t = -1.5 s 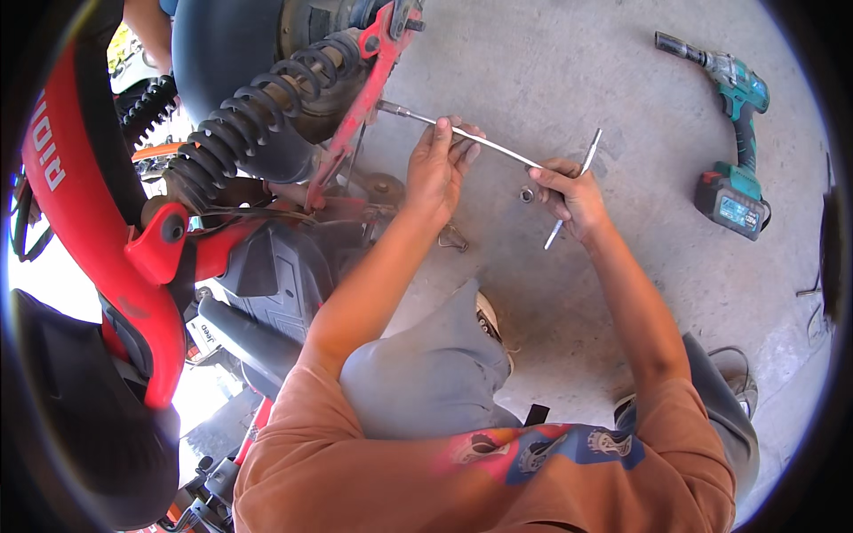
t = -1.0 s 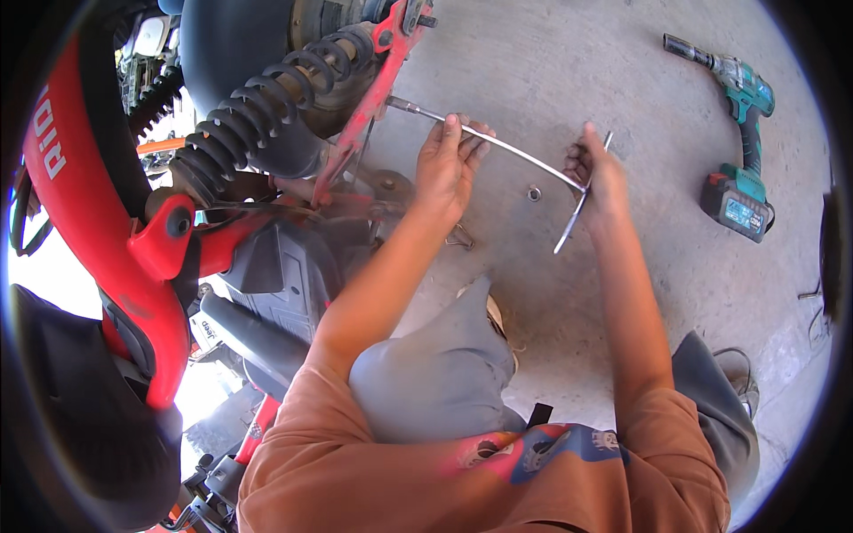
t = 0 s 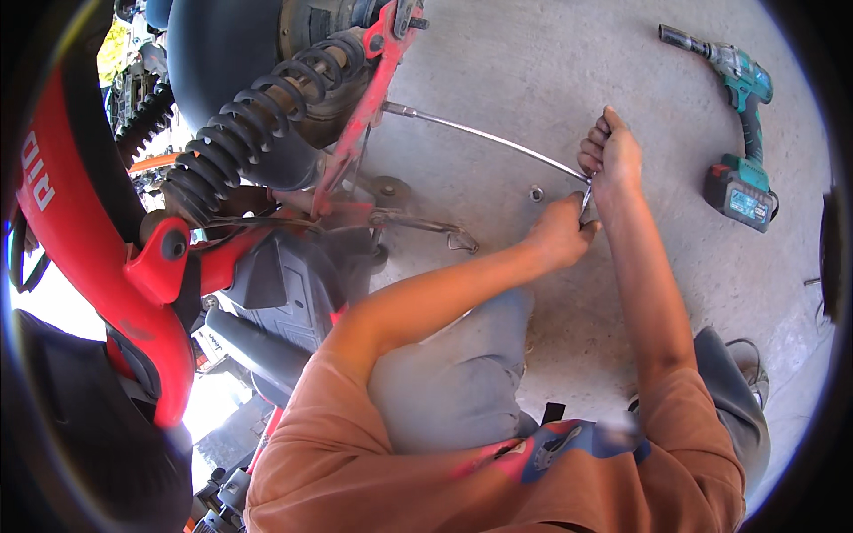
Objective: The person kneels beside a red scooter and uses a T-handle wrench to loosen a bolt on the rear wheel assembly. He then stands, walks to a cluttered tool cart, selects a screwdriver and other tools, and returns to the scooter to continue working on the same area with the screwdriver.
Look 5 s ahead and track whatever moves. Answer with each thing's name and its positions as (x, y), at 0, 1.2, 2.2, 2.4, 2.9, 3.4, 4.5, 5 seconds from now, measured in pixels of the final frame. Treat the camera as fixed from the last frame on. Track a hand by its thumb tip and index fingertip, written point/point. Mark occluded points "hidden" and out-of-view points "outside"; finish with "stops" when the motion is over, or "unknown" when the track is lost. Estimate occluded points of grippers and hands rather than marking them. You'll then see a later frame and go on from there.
long chrome T-handle socket wrench: (496, 139) (493, 139) (492, 134) (492, 134) (493, 135) (499, 131) (519, 154) (502, 137)
left hand: (595, 226)/(579, 215) (589, 207)/(574, 204) (583, 208)/(576, 202) (583, 208)/(576, 199) (585, 208)/(578, 198) (600, 199)/(592, 184) (439, 116)/(441, 124) (414, 102)/(421, 102)
right hand: (607, 108)/(608, 131) (592, 117)/(595, 133) (594, 115)/(590, 125) (594, 114)/(591, 125) (596, 112)/(598, 127) (616, 95)/(619, 119) (602, 149)/(595, 167) (581, 143)/(580, 165)

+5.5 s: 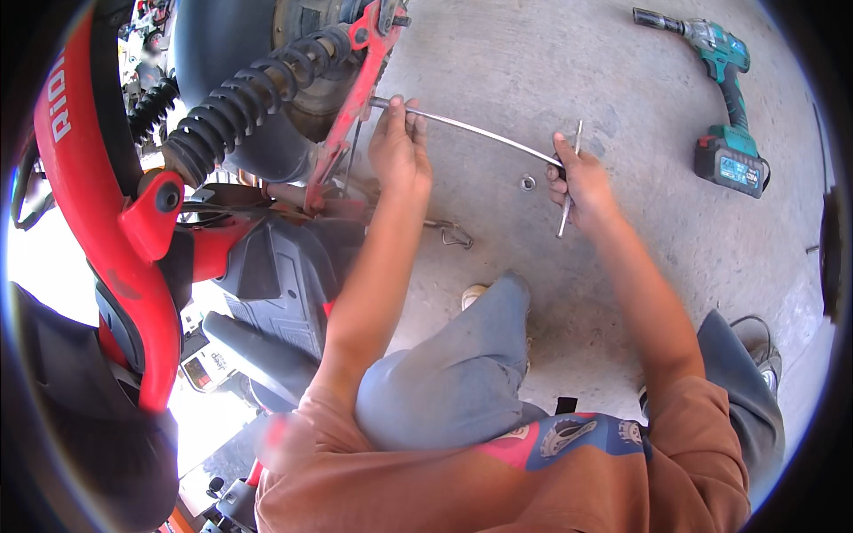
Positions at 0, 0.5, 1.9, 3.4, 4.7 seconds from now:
long chrome T-handle socket wrench: (477, 131) (477, 135) (460, 125) (483, 164) (692, 272)
left hand: (396, 100)/(400, 100) (391, 103)/(398, 99) (593, 182)/(576, 175) (622, 216)/(614, 202) (494, 173)/(493, 169)
right hand: (558, 134)/(557, 158) (589, 109)/(571, 120) (598, 83)/(588, 100) (614, 85)/(626, 109) (745, 196)/(737, 214)

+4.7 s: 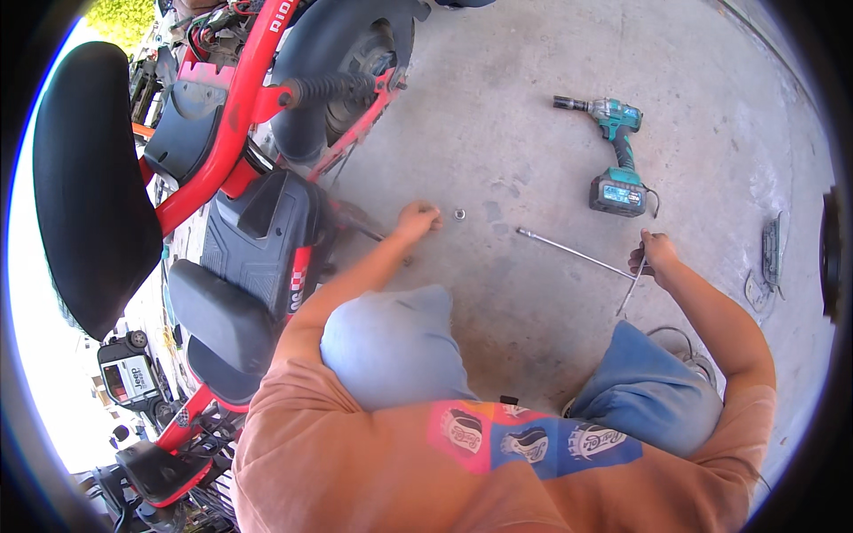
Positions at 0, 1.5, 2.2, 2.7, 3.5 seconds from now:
long chrome T-handle socket wrench: (581, 255) (561, 231) (557, 217) (600, 218) (659, 246)
left hand: (438, 211)/(438, 209) (542, 200)/(563, 199) (549, 207)/(569, 205) (530, 231)/(536, 230) (534, 474)/(541, 463)
right hand: (644, 227)/(639, 244) (595, 282)/(597, 273) (597, 293)/(598, 283) (651, 290)/(648, 278) unknown

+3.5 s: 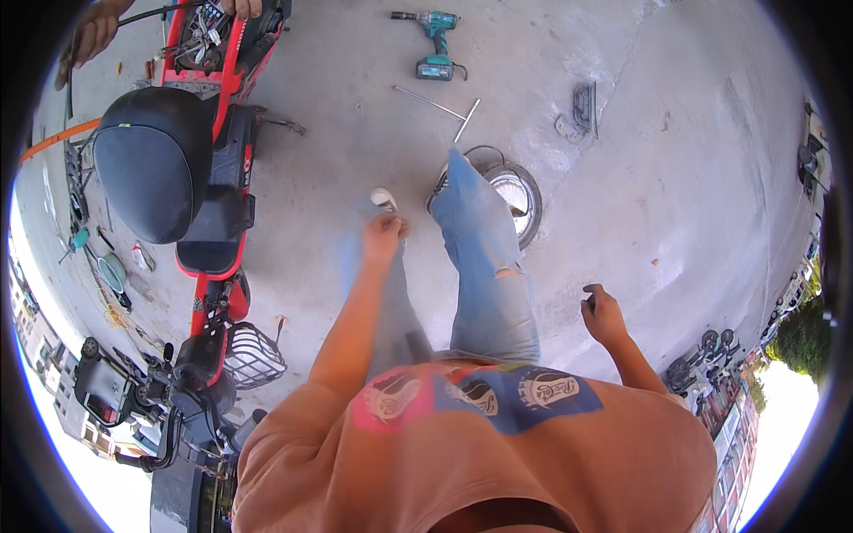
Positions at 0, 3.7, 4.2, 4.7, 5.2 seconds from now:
right hand: (582, 304)/(584, 293) (209, 452)/(209, 451) (223, 468)/(224, 467) (204, 454)/(203, 452) (198, 457)/(198, 455)

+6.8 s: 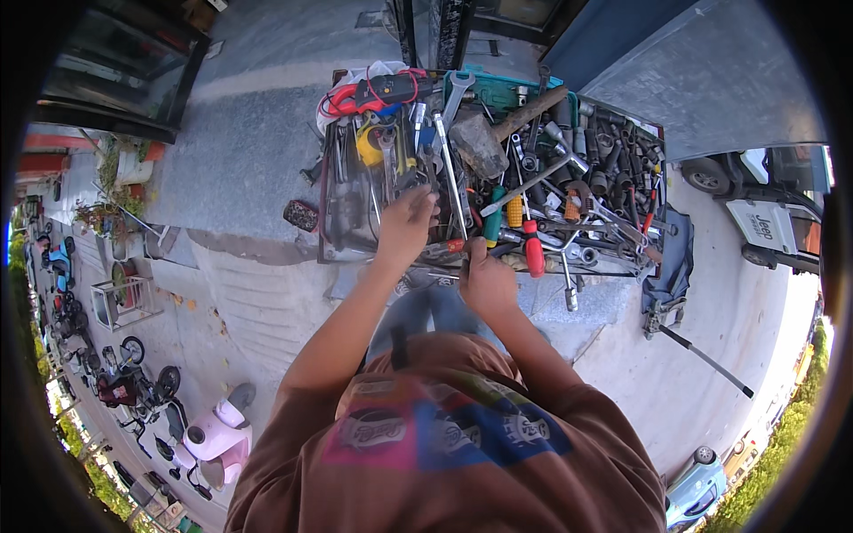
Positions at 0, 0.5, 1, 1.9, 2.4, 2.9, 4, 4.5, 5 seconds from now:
steel T-handle socket wrench: (452, 183) (459, 207) (483, 242) (498, 244) (482, 255) (474, 254) (491, 259) (493, 250) (495, 251)
chrome T-handle wrench with thick socket: (416, 144) (416, 144) (416, 144) (416, 144) (416, 144) (416, 144) (416, 144) (417, 162) (319, 200)
left hand: (431, 196)/(431, 189) (438, 171)/(452, 153) (461, 198)/(482, 173) (490, 177)/(454, 185) (504, 186)/(470, 200) (471, 175)/(439, 198) (408, 224)/(398, 211) (410, 217)/(398, 215) (352, 200)/(361, 206)
right hand: (467, 264)/(472, 249) (508, 286)/(509, 275) (521, 324)/(523, 311) (529, 284)/(514, 292) (489, 308)/(461, 312) (508, 303)/(477, 336) (511, 324)/(500, 338) (512, 318)/(504, 333) (510, 316)/(506, 329)

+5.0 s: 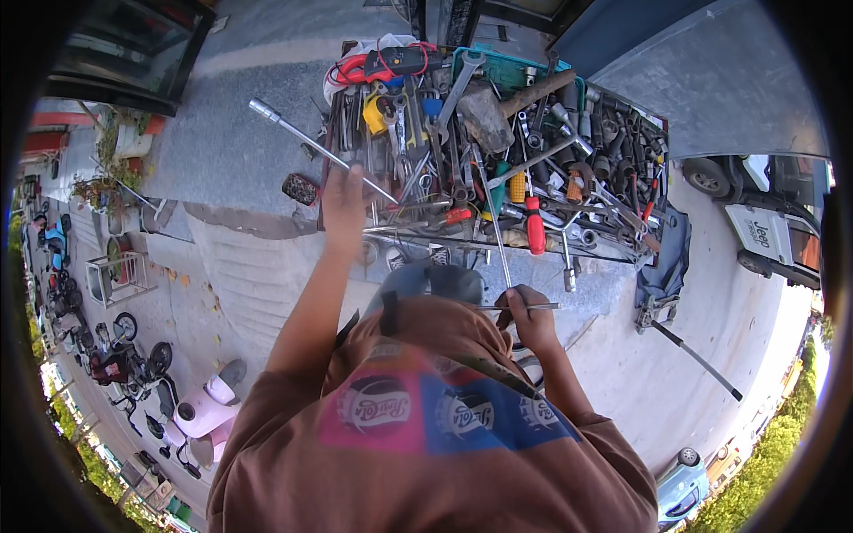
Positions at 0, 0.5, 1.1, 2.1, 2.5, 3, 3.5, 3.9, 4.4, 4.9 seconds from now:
steel T-handle socket wrench: (496, 224) (485, 228) (457, 141) (447, 139) stops
chrome T-handle wrench with thick socket: (327, 153) (317, 172) (239, 236) (224, 249) (263, 232) (310, 214) (291, 217) (231, 246) (238, 269) (280, 225)
slim chrome T-handle wrench: hidden (360, 187) (360, 187) (360, 187) (367, 182) (356, 191) (350, 187) (298, 197) (281, 222) (302, 179)
thin yellow wire: hidden hidden hidden (395, 253) (395, 253) (396, 242) (396, 232) (397, 224) (345, 274) (401, 107)
left hand: (354, 168)/(363, 174) (308, 156)/(320, 157) (279, 220)/(284, 231) (323, 234)/(335, 229) (348, 220)/(356, 219) (396, 217)/(390, 212) (377, 210)/(369, 217) (333, 237)/(329, 231) (312, 263)/(312, 261) (328, 219)/(327, 219)
right hand: (508, 292)/(504, 305) (502, 298)/(501, 309) (480, 210)/(478, 221) (420, 221)/(425, 216) (422, 232)/(425, 225) (410, 244)/(394, 227) (416, 227)/(410, 216) (412, 225)/(412, 220) (355, 248)/(352, 252) (462, 167)/(479, 147)

